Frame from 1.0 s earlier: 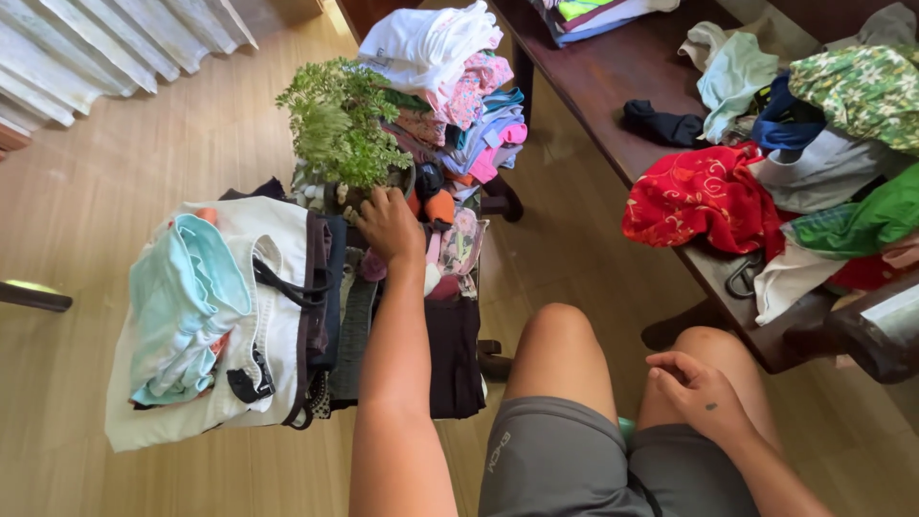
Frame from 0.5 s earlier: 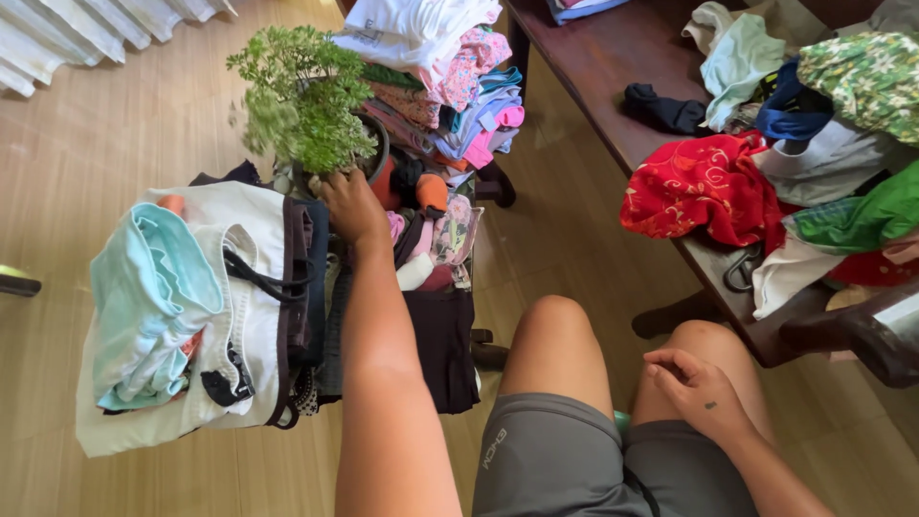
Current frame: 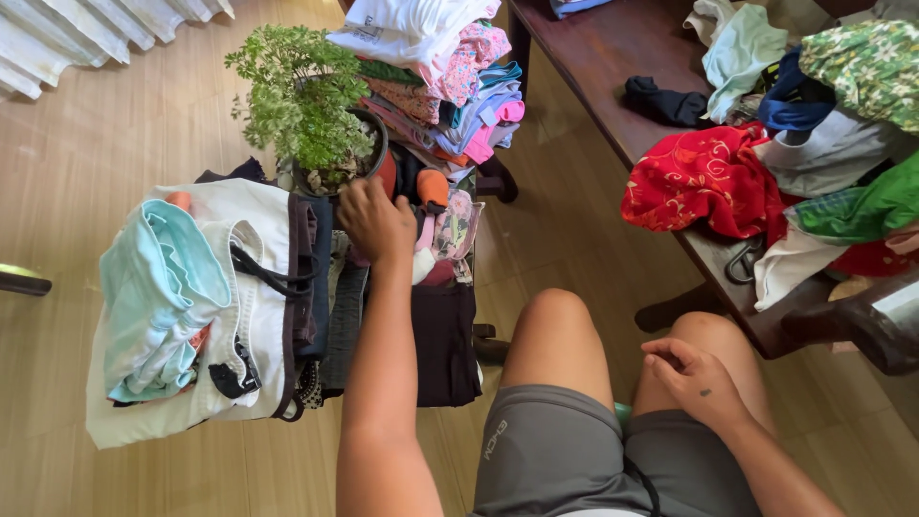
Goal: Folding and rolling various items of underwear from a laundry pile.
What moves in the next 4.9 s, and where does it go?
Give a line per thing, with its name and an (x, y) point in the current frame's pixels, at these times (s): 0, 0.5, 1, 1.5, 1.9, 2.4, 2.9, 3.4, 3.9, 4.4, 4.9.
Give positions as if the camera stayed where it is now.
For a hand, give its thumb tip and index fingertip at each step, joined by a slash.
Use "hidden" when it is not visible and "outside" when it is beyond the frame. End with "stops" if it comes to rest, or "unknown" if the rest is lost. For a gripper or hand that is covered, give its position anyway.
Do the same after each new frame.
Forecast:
gray underwear: (824, 158) (824, 158) (824, 158) (824, 158) (824, 158) outside (791, 170) (721, 308) (709, 313) (715, 342) (752, 271)
left hand: (393, 201)/(376, 186) (457, 222)/(433, 198) outside outside (820, 159)/(821, 146) outside (844, 64)/outside (701, 284)/(753, 232) (568, 283)/(547, 262) (558, 276)/(551, 253) (548, 171)/(577, 156)
right hand: (651, 360)/(647, 348) (643, 360)/(639, 348) (649, 353)/(644, 345) (643, 350)/(640, 343) (643, 362)/(633, 354) (636, 354)/(625, 346) (664, 350)/(665, 335) (754, 250)/(760, 211) outside outside outside

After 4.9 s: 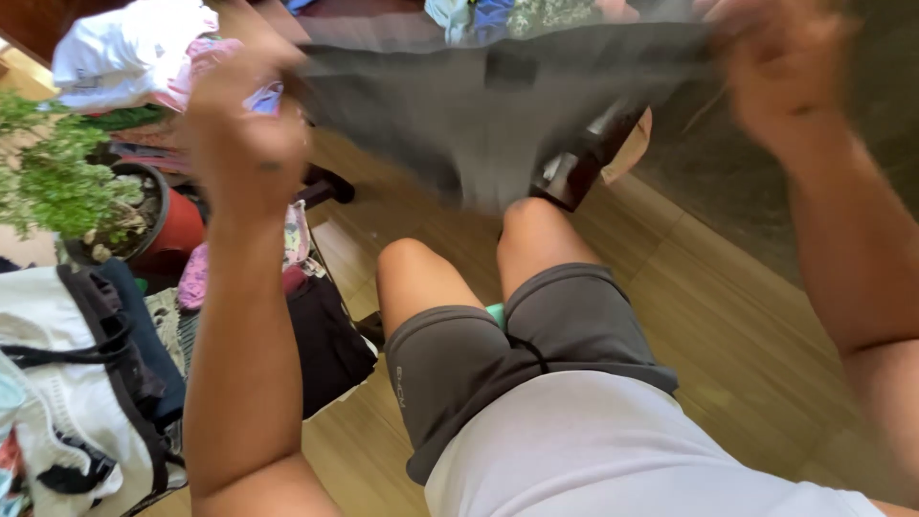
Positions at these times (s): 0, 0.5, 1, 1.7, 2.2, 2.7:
gray underwear: (503, 108) (550, 280) (590, 246) (596, 221) (576, 242) (575, 269)
left hand: (276, 80)/(285, 50) (431, 328)/(436, 313) (407, 217)/(415, 200) (456, 192)/(425, 174) (474, 295)/(473, 292) (478, 329)/(472, 318)
right hand: (748, 34)/(731, 27) (691, 295)/(671, 289) (793, 187)/(755, 195) (777, 153)/(786, 130) (699, 288)/(698, 281) (700, 315)/(693, 312)

